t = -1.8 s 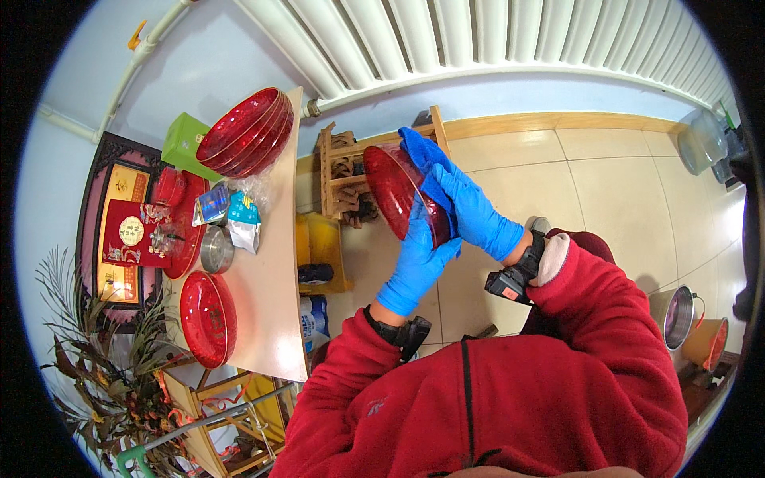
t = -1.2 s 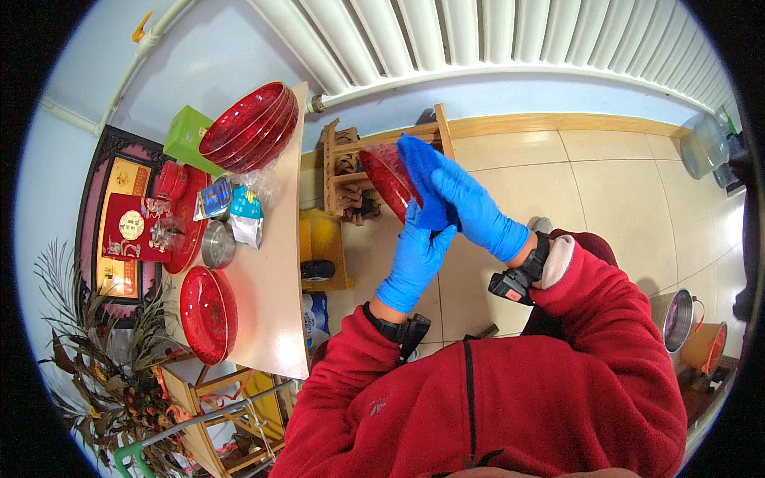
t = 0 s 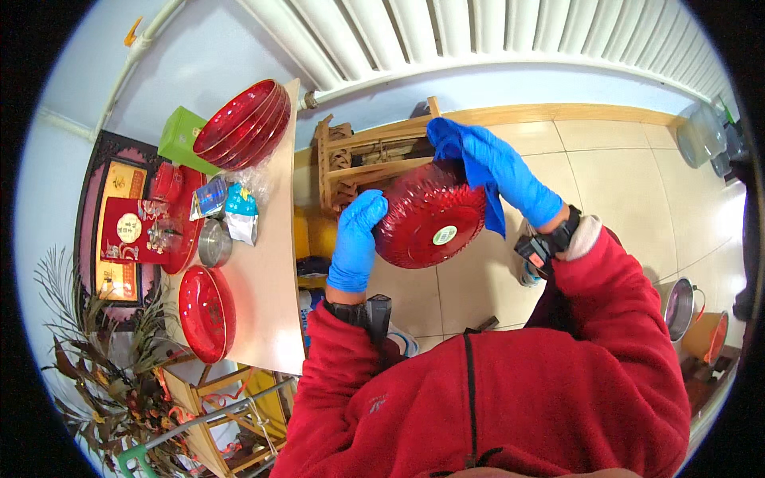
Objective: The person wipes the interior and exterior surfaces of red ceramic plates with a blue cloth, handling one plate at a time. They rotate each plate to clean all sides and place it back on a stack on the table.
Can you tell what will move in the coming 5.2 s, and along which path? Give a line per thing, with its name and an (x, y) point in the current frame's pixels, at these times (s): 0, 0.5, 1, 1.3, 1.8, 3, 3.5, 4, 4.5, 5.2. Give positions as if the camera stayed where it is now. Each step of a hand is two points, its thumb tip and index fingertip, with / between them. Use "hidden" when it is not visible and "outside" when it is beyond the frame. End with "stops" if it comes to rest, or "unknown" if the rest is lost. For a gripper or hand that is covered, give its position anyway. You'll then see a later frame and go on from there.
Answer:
red plate with gold lettering: (430, 215) (438, 219) (432, 230) (429, 197) (445, 206) (429, 196) (423, 192) (419, 178) (423, 183) (416, 192)
blue cloth: (466, 159) (456, 167) (427, 189) (497, 170) (472, 167) (484, 149) (481, 148) (478, 153) (442, 129) (405, 179)
left hand: (384, 206)/(386, 199) (426, 213)/(399, 170) (423, 215)/(407, 189) (368, 196)/(363, 175) (444, 226)/(399, 173) (409, 206)/(378, 179) (397, 199)/(376, 176) (397, 200)/(377, 186) (415, 210)/(400, 171) (395, 205)/(387, 177)
right hand: (461, 146)/(439, 132) (446, 154)/(436, 150) (431, 202)/(423, 168) (474, 131)/(449, 130) (465, 155)/(455, 137) (473, 131)/(454, 126) (474, 124)/(456, 118) (474, 120)/(464, 110) (443, 148)/(437, 120) (412, 220)/(401, 178)

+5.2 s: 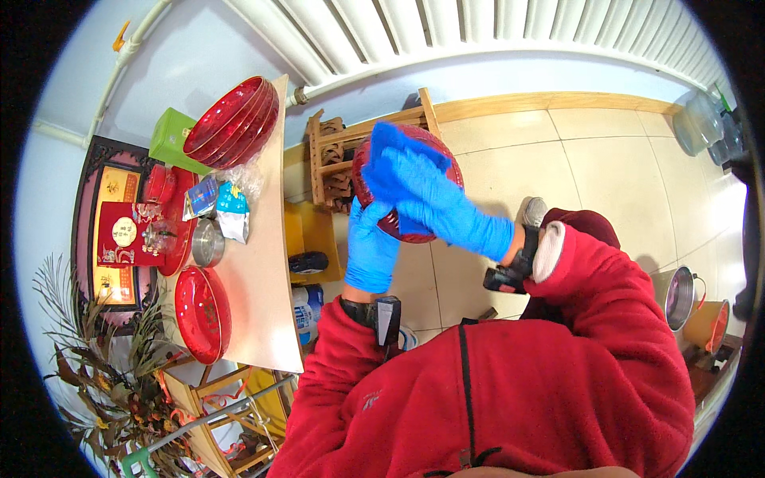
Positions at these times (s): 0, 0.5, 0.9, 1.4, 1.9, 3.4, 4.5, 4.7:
red plate with gold lettering: (406, 183) (390, 160) (395, 157) (408, 151) (406, 149) (402, 180) (399, 149) (406, 130)
blue cloth: (394, 170) (471, 151) (433, 116) (482, 138) (472, 140) (445, 177) (500, 191) (502, 176)
left hand: (385, 196)/(377, 169) (334, 185)/(343, 160) (395, 190)/(378, 157) (420, 216)/(421, 212) (365, 178)/(337, 153) (352, 178)/(358, 160) (332, 158)/(332, 131) (373, 190)/(362, 136)
right hand: (404, 212)/(390, 169) (484, 119)/(465, 115) (442, 161)/(436, 118) (468, 125)/(457, 103) (471, 148)/(464, 108) (441, 209)/(422, 195) (467, 132)/(444, 130) (480, 129)/(451, 117)

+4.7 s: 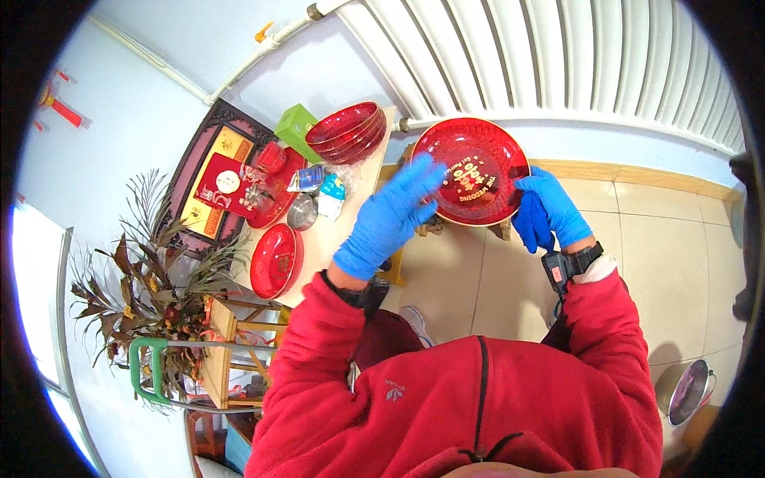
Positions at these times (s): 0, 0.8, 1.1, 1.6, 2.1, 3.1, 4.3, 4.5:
red plate with gold lettering: (470, 171) (329, 109) (342, 116) stops
blue cloth: (532, 220) (516, 215) (513, 217) (511, 221) (529, 187) (497, 194) (466, 187) (458, 197)
red plate with gold lettering: (276, 261) (276, 261) (276, 261) (276, 261) (276, 261) (417, 176) (465, 217) (466, 216)
left hand: (434, 204)/(435, 167) (319, 129)/(314, 124) (328, 139)/(319, 132) (342, 143)/(330, 140) (269, 162)/(256, 147) (388, 236)/(390, 228) (435, 201)/(441, 193) (441, 204)/(445, 194)
right hand: (520, 180)/(504, 168) (509, 166)/(496, 176) (505, 170)/(494, 179) (502, 176)/(487, 184) (546, 147)/(526, 157) (515, 170)/(488, 164) (475, 218)/(472, 190) (456, 231)/(445, 211)

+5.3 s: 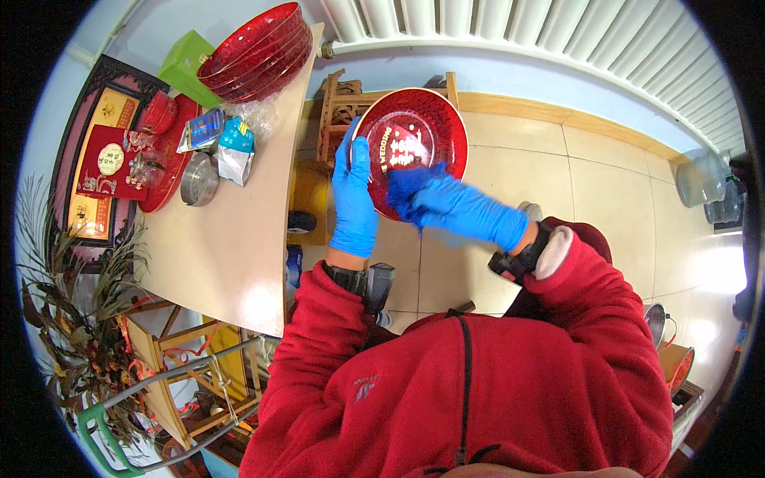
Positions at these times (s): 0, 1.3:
blue cloth: (414, 189) (456, 155)
red plate with gold lettering: (409, 153) (425, 153)
left hand: (358, 142)/(361, 125) (410, 153)/(386, 112)
right hand: (426, 217)/(410, 208) (454, 149)/(454, 133)

